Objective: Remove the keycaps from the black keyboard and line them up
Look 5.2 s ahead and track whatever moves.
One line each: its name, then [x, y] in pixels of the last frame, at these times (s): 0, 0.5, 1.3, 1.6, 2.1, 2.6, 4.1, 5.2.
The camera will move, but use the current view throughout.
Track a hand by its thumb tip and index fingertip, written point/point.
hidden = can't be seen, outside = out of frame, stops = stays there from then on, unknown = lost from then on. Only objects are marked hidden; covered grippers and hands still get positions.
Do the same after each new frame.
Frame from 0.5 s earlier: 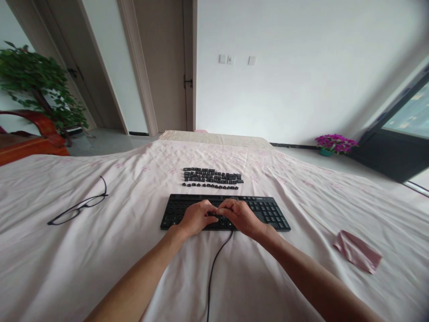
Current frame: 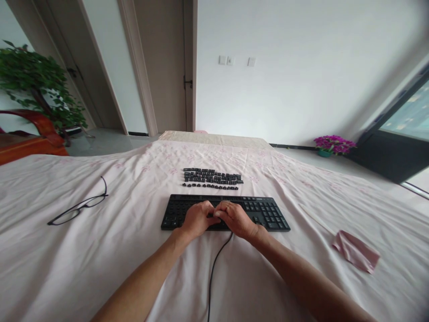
small metal prying tool: [217, 213] [222, 214] [222, 210] [222, 210] [226, 207] [216, 203] [220, 167] [221, 202]
black keycap: hidden hidden [217, 211] [215, 210] [215, 208] [212, 203] [220, 170] [219, 171]
left hand: [220, 218]/[216, 219] [221, 219]/[219, 217] [215, 211]/[215, 211] [213, 210]/[214, 209] [213, 209]/[214, 207] [213, 205]/[209, 201] [210, 206]/[214, 199] [212, 208]/[215, 206]
right hand: [216, 212]/[215, 217] [226, 210]/[222, 220] [234, 205]/[224, 212] [236, 205]/[225, 211] [241, 202]/[227, 207] [220, 205]/[219, 205] [222, 168]/[220, 167] [224, 203]/[219, 203]

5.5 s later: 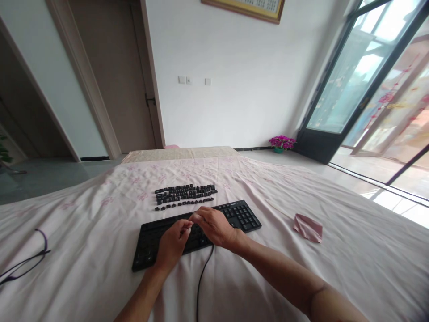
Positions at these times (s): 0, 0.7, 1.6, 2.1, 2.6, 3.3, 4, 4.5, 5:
small metal prying tool: [193, 219] [203, 216] [199, 229] [206, 227] [203, 212] [205, 192] [196, 182] [197, 179] [213, 213]
black keycap: hidden hidden hidden [204, 230] [202, 211] [203, 196] [195, 184] stops
left hand: [188, 228]/[192, 224] [191, 234]/[195, 225] [200, 235]/[200, 235] [203, 236]/[201, 233] [198, 229]/[196, 226] [195, 225]/[195, 219] [195, 228]/[199, 226] stops
right hand: [194, 217]/[192, 224] [208, 214]/[205, 211] [199, 226]/[198, 234] [209, 217]/[205, 228] [208, 212]/[201, 212] [205, 199]/[203, 198] [197, 184]/[196, 183] [197, 181]/[197, 181] [216, 215]/[215, 216]

